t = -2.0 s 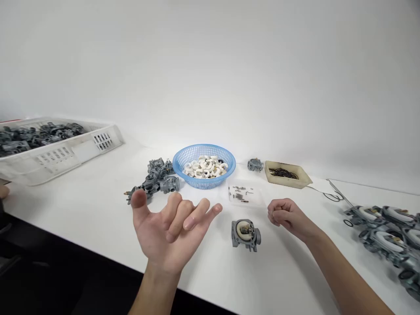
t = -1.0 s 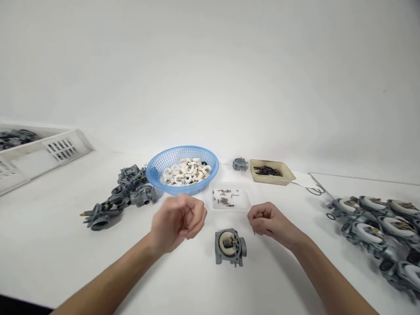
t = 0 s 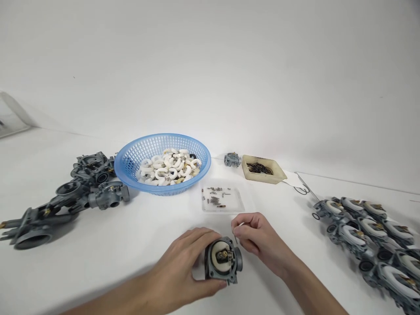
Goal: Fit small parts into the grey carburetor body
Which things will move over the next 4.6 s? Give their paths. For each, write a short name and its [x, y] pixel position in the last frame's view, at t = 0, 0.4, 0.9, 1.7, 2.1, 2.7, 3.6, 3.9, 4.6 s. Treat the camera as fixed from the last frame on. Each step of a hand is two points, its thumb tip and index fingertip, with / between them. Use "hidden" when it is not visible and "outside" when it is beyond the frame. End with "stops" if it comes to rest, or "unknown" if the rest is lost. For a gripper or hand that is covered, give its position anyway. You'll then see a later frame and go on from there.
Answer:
right hand: [233, 232]/[234, 235] [236, 243]/[236, 247] [219, 282]/[221, 287] [239, 230]/[238, 233] [237, 234]/[238, 238] [233, 239]/[237, 244] [233, 239]/[237, 243] [234, 243]/[239, 246] [231, 241]/[231, 242]

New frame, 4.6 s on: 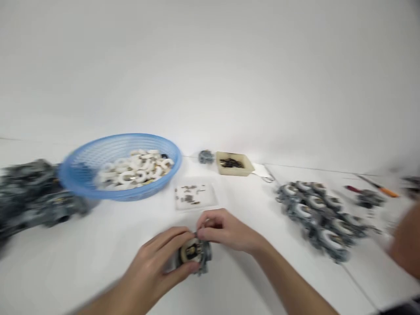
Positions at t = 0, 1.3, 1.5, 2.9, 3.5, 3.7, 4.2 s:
left hand: [195, 259]/[197, 236] [193, 256]/[196, 237] [194, 257]/[196, 237] [193, 268]/[196, 237] stops
right hand: [197, 233]/[201, 234] [201, 230]/[201, 235] [202, 232]/[200, 235] [210, 258]/[201, 243] [215, 269]/[201, 246] [212, 254]/[198, 237] [214, 270]/[197, 246]

